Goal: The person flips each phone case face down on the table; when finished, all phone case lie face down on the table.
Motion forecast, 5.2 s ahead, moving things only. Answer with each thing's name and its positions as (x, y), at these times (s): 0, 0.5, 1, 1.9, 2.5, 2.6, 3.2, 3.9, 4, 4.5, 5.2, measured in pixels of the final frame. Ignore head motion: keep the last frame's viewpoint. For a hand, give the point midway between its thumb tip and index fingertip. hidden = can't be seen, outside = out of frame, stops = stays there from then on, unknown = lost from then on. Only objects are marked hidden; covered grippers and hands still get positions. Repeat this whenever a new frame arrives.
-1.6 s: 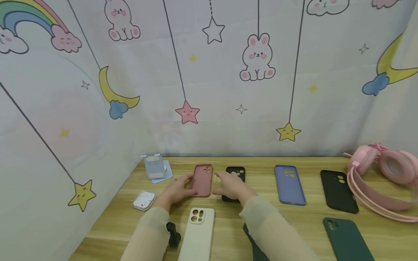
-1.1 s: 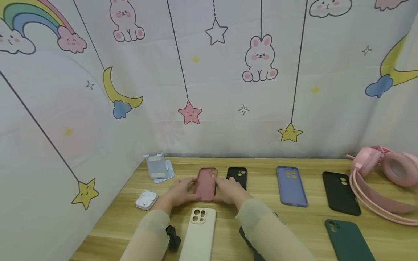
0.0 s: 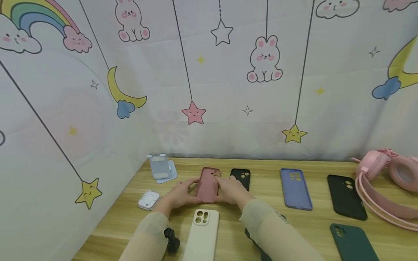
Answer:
left hand: (198, 187) (200, 184) (202, 182) (204, 184) (207, 182) (206, 182) (209, 183) (207, 187) (207, 187) (204, 189) (199, 186)
right hand: (210, 186) (206, 182) (203, 180) (202, 177) (205, 177) (205, 177) (208, 178) (214, 180) (215, 181) (214, 188) (238, 184)

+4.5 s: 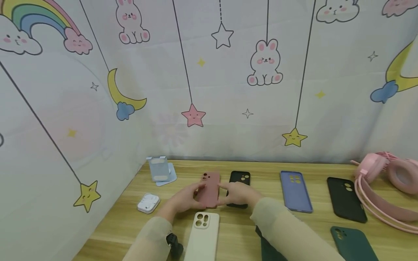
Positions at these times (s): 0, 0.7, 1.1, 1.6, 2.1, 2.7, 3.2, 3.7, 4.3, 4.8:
small black phone case: (238, 189) (238, 189) (238, 189) (238, 189) (239, 189) (246, 185) (250, 185) stops
left hand: (204, 192) (199, 189) (204, 186) (221, 187) (221, 190) (230, 188) (242, 180) (241, 182) stops
right hand: (214, 190) (238, 186) (239, 188) (240, 187) (239, 188) (244, 187) (245, 184) (244, 182) (243, 177) (245, 178)

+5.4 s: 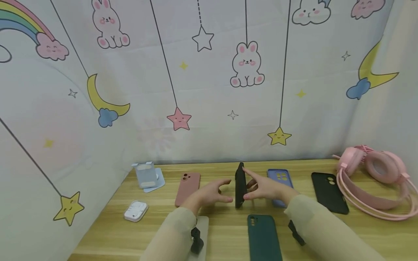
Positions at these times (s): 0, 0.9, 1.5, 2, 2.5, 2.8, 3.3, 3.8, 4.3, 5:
small black phone case: (240, 186) (235, 190) (230, 189) stops
left hand: (228, 188) (227, 193) (222, 191) (222, 191) (235, 183) (246, 182) (267, 191) (267, 192) (267, 192) (270, 186)
right hand: (239, 180) (239, 193) (248, 187) (264, 185) (281, 190) (282, 191) (277, 191) (277, 190) (279, 191) (277, 183)

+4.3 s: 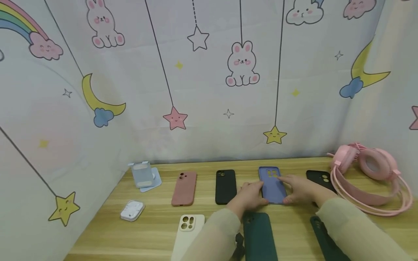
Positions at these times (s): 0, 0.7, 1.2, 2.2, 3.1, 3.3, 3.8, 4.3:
lavender phone case: (272, 185) (276, 182) (278, 181) (279, 181) (283, 181) (284, 180) (277, 181) (272, 184)
left hand: (263, 190) (265, 184) (267, 182) (271, 181) (266, 186) (265, 187) stops
right hand: (274, 189) (272, 181) (268, 181) (269, 176) (279, 176) (282, 177) (278, 181) (276, 186)

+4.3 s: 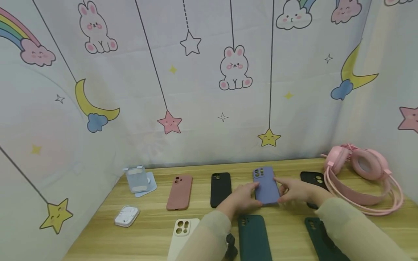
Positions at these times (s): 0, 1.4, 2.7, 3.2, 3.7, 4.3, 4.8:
large black phone case: (316, 190) (309, 190) (302, 190) (300, 191) (299, 192) (301, 188) (302, 187)
left hand: (258, 191) (256, 192) (278, 191) (284, 195) (288, 197) (291, 190) (293, 184)
right hand: (270, 188) (288, 192) (298, 190) (299, 192) (300, 193) (296, 187) (294, 183)

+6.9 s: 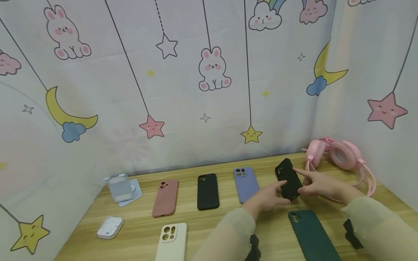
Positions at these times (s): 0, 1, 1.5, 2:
left hand: (285, 189) (280, 191) (275, 188) unknown
right hand: (290, 178) (290, 189) (290, 188) unknown

